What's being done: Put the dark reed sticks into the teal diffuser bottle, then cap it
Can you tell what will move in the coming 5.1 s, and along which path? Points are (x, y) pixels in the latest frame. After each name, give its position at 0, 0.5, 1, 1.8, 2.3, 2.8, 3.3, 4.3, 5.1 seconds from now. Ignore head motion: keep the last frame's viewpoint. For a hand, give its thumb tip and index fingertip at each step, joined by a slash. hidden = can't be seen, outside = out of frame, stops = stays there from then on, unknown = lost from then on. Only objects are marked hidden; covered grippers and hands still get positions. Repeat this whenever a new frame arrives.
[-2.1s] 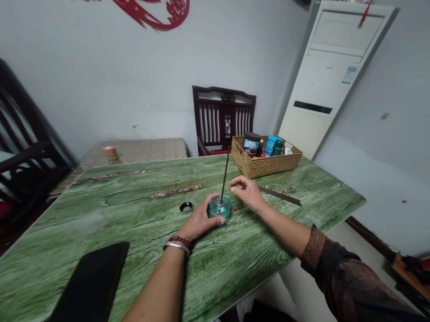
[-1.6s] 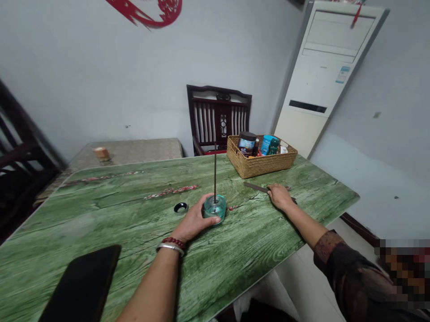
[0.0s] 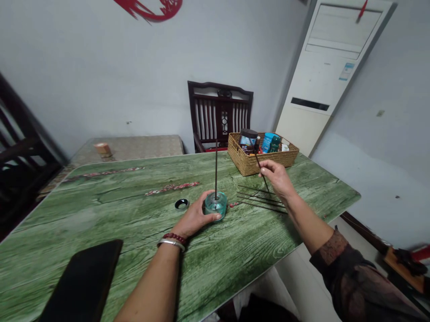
dark reed stick: (261, 170) (228, 163) (216, 170) stops
dark reed stick: hidden hidden hidden (269, 188) (249, 155) (224, 168) (232, 169) stops
dark reed stick: hidden hidden hidden hidden hidden hidden (265, 207) (259, 173) (217, 171)
right hand: (260, 169)/(256, 166) (223, 166)/(225, 164) (248, 180)/(244, 180) (267, 186)/(265, 187) (242, 163)/(246, 163) (220, 182)/(224, 181) (263, 203)/(261, 203) (258, 174)/(259, 172) (223, 177)/(220, 177)

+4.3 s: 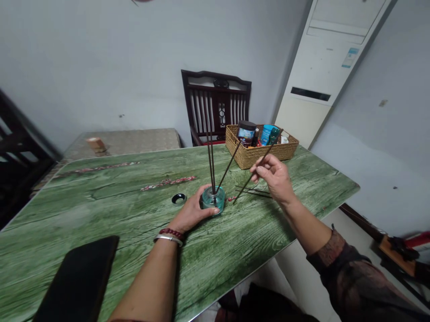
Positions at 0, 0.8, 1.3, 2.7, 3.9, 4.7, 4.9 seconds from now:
dark reed stick: (257, 166) (212, 165) stops
dark reed stick: (263, 191) (263, 191) (262, 191) (235, 157) (221, 165) stops
dark reed stick: (263, 196) (263, 196) (263, 196) (263, 196) (261, 194) (266, 153) (243, 151)
right hand: (256, 167)/(257, 165) (219, 171)/(217, 172) (265, 185)/(262, 186) (223, 171)/(226, 170) (266, 195)/(266, 195) (259, 163)/(260, 161) (235, 160)/(238, 160)

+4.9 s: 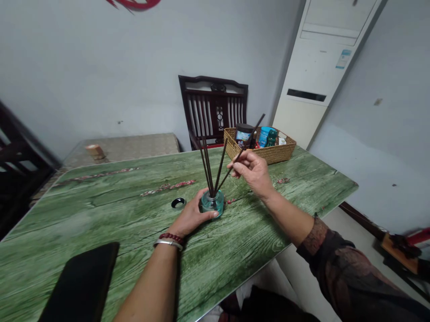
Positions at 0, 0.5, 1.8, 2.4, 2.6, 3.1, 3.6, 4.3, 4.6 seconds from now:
teal glass diffuser bottle: (212, 204) (213, 203) (203, 166) (219, 163) (219, 163) (219, 163) (206, 162) (223, 202) (223, 211)
dark reed stick: (240, 154) (221, 161) hidden hidden hidden hidden hidden hidden hidden
left hand: (219, 213)/(214, 191) (218, 213)/(214, 190) (209, 171)/(197, 159) (186, 215)/(165, 179) (186, 224)/(170, 192) (181, 211)/(174, 192) (213, 163)/(195, 152) (229, 209)/(218, 192) (232, 216)/(224, 197)
right hand: (232, 164)/(235, 163) (213, 184)/(215, 184) (234, 194)/(232, 194) (249, 177)/(240, 154) (253, 193)/(242, 168) (244, 198)/(235, 184) (227, 198)/(226, 197) (224, 204)/(234, 179) (213, 197)/(223, 171)

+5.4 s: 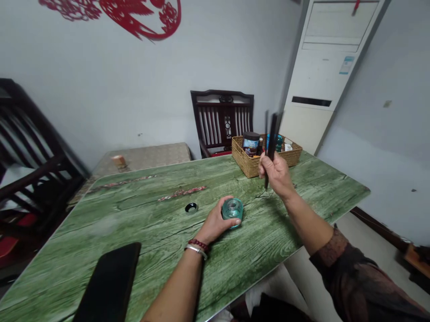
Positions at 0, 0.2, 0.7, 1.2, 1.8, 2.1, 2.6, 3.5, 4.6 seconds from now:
teal glass diffuser bottle: (232, 211) (233, 211) (233, 211) (233, 212) (224, 208) (224, 208) (224, 207) (222, 209) (221, 210)
ring-shaped bottle cap: (191, 207) (191, 207) (191, 207) (204, 203) (219, 199) (220, 201) (219, 198) (222, 202) (228, 200)
left hand: (241, 221)/(234, 199) (241, 220)/(234, 199) (242, 220)/(234, 199) (198, 209)/(202, 203) (222, 203)/(212, 198) (225, 206)/(218, 195) (229, 200)/(218, 197) (227, 208)/(222, 198) (230, 211)/(230, 194)
right hand: (262, 157)/(259, 162) (268, 190)/(269, 189) (271, 194)/(275, 191) (238, 231)/(233, 200) (217, 225)/(221, 200) (216, 225)/(220, 201) stops

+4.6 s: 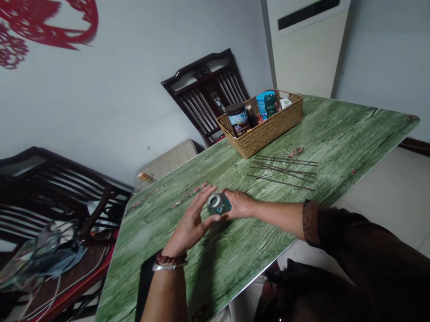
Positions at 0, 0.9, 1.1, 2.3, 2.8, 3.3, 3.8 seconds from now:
teal glass diffuser bottle: (219, 206) (215, 215) (215, 215) (216, 205) stops
ring-shaped bottle cap: (215, 201) (210, 206) (210, 206) (213, 200) (214, 199) (191, 215) (191, 215)
left hand: (221, 210)/(219, 190) (158, 249)/(178, 258) (189, 243)/(199, 258) (214, 207)/(214, 189) (212, 207)/(205, 187) (179, 205)/(193, 189) (189, 204)/(193, 188)
right hand: (219, 220)/(219, 198) (230, 182)/(249, 188) (246, 193)/(265, 201) (221, 218)/(214, 195) stops

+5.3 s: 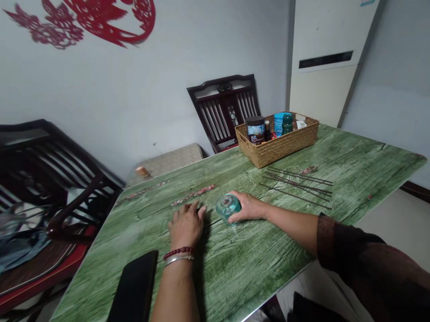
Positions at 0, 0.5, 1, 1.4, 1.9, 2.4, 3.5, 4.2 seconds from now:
dark reed stick: hidden hidden (290, 192) (255, 158) (225, 170) (222, 176) stops
dark reed stick: hidden hidden hidden hidden hidden hidden (258, 147) (228, 170)
left hand: (206, 207)/(203, 203) (237, 215)/(227, 190) (240, 215)/(231, 193) stops
right hand: (229, 224)/(225, 201) (240, 217)/(231, 192) (288, 191)/(288, 191) (256, 165)/(256, 160) (225, 179)/(229, 175) (276, 177)/(273, 177) (245, 161)/(250, 160) (228, 188)/(229, 185)

